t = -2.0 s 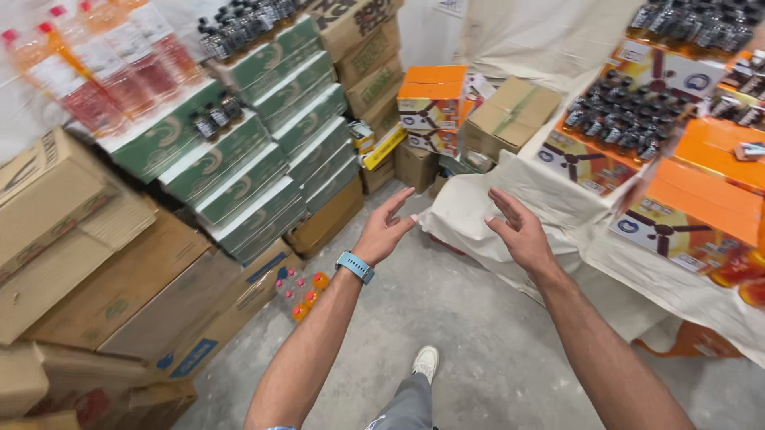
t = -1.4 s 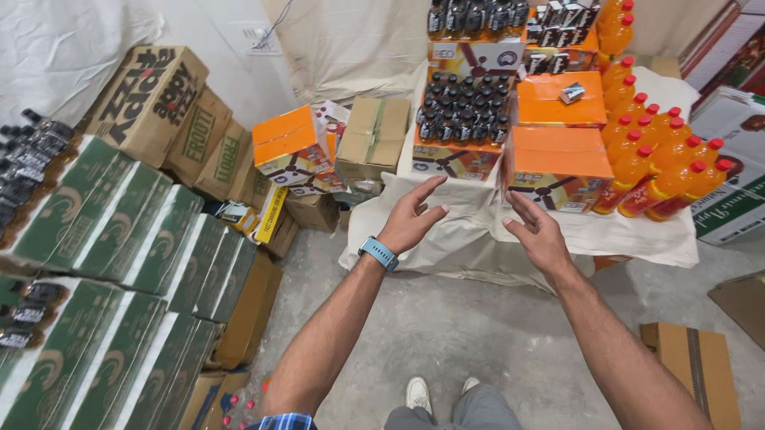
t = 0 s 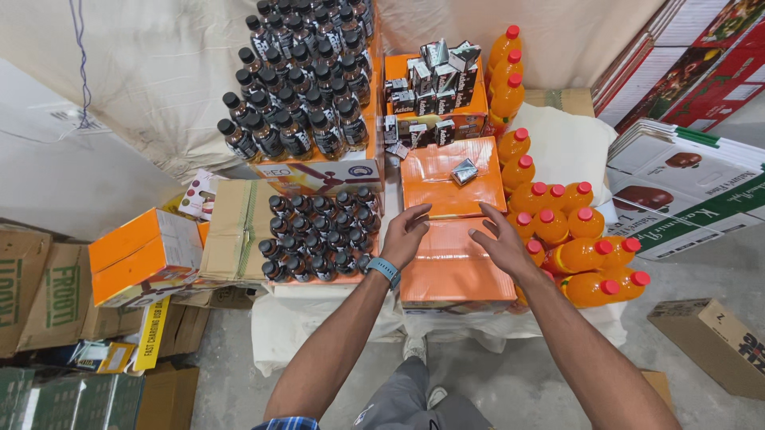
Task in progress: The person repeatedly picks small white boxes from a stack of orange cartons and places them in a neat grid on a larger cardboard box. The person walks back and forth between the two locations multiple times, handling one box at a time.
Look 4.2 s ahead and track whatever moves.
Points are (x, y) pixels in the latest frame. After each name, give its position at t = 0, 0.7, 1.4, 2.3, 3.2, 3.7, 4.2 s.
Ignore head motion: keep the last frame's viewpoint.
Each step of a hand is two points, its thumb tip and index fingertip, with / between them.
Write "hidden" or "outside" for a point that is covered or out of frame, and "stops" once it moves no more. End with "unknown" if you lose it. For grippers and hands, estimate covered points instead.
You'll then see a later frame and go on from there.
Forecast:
small black and white Appy drink carton: (464, 172) (461, 174) (460, 184) (367, 228) outside outside outside
left hand: (428, 224)/(431, 204) (448, 184)/(450, 192) (456, 186)/(445, 180) (366, 241)/(347, 220) outside outside outside
right hand: (469, 234)/(481, 202) (451, 180)/(465, 153) (460, 180)/(461, 168) (379, 237)/(365, 204) outside outside outside

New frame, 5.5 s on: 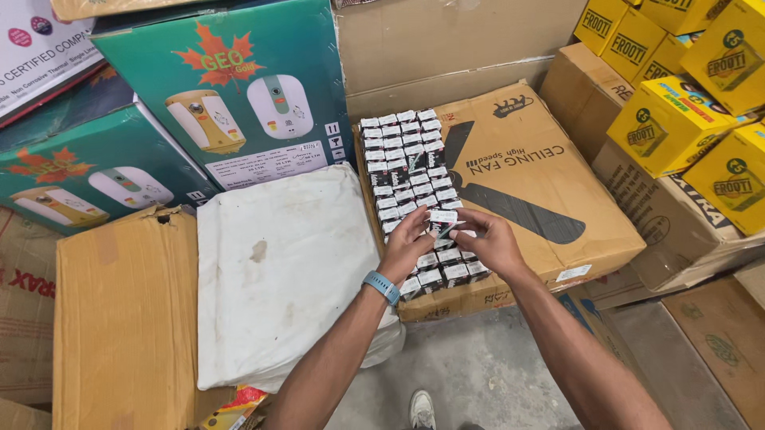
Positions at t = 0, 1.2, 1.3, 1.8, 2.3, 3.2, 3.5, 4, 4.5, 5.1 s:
small black and white Appy drink carton: (442, 223) (416, 170) (416, 170) (430, 170) (430, 170) (430, 170) (430, 170) hidden hidden hidden
left hand: (437, 234)/(425, 206) (436, 174)/(407, 170) (434, 175)/(407, 172) (415, 182)/(404, 162) (417, 181)/(423, 153) outside/(637, 422) outside outside unknown
right hand: (452, 237)/(454, 211) (425, 177)/(425, 159) (424, 177)/(425, 162) (436, 175)/(438, 155) (471, 206)/(480, 181) outside outside outside unknown

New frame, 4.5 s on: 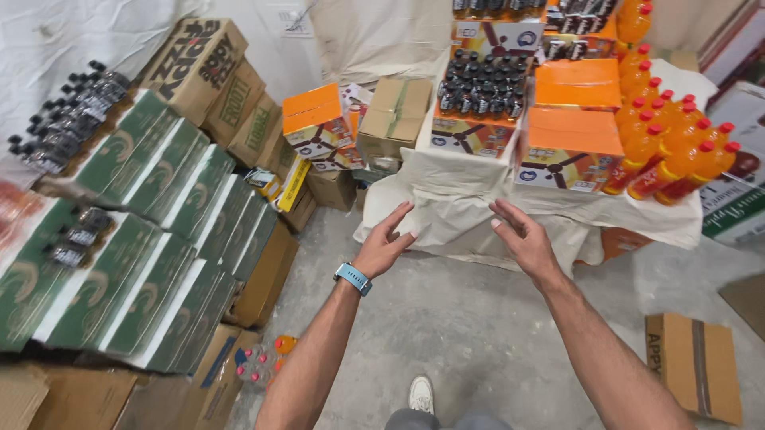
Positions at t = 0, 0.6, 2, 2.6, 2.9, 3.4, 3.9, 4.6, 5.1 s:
small black and white Appy drink carton: (577, 49) (577, 49) (577, 49) (577, 49) (578, 59) (603, 40) (605, 14) (504, 44) (394, 138)
left hand: (415, 234)/(413, 203) (524, 156)/(529, 127) (596, 61)/(590, 41) (595, 65)/(569, 55) (584, 76)/(566, 71) (601, 73)/(587, 64) (601, 27)/(591, 16) (504, 60)/(489, 53) (402, 152)/(384, 146)
right hand: (493, 225)/(496, 200) (604, 169)/(616, 147) (626, 47)/(632, 40) (588, 61)/(594, 57) (579, 65)/(581, 61) (602, 48)/(605, 41) (606, 23)/(611, 5) (521, 39)/(512, 23) (412, 137)/(392, 118)

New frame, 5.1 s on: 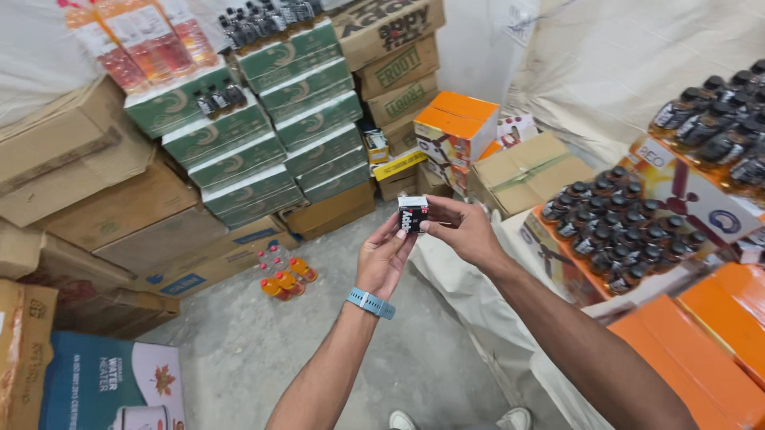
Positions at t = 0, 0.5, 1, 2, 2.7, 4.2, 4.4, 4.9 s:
small black and white Appy drink carton: (412, 214) (230, 253) (110, 279) outside outside outside stops
left hand: (406, 232)/(397, 213) (229, 271)/(217, 257) (116, 295)/(99, 291) outside outside outside outside outside
right hand: (420, 229)/(424, 195) (237, 263)/(231, 231) (117, 285)/(98, 261) outside outside outside outside outside

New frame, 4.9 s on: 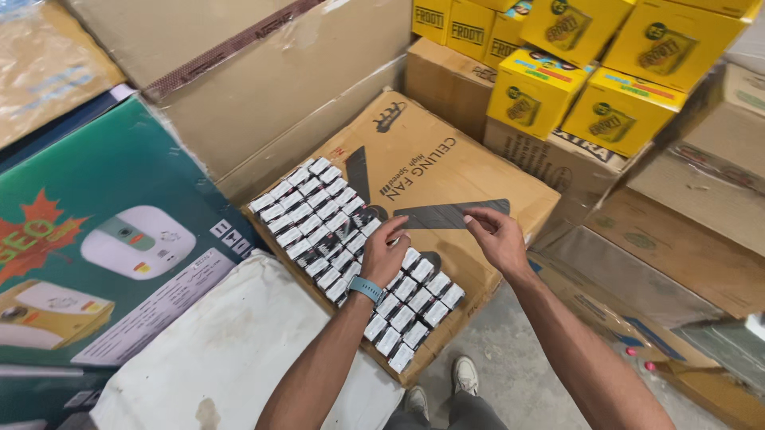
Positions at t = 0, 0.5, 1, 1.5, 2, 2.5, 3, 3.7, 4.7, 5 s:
left hand: (407, 236)/(408, 217) (540, 267)/(549, 246) outside outside outside unknown
right hand: (465, 221)/(465, 208) (621, 295)/(634, 272) outside outside unknown

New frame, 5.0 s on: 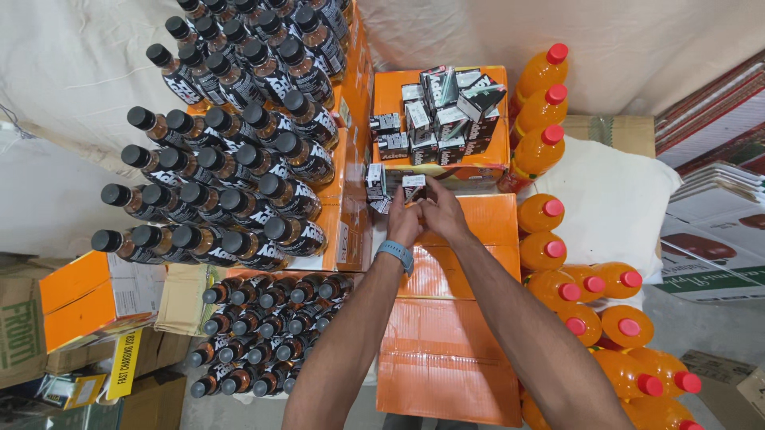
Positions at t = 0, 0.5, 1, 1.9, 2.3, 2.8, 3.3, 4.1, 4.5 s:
small black and white Appy drink carton: (414, 188) (447, 215) (457, 261) outside outside outside outside outside hidden
left hand: (420, 214)/(399, 188) (444, 251)/(425, 206) (454, 297)/(431, 236) outside outside outside outside outside outside
right hand: (421, 200)/(424, 176) (454, 226)/(463, 201) (470, 261)/(473, 233) outside outside outside outside outside outside

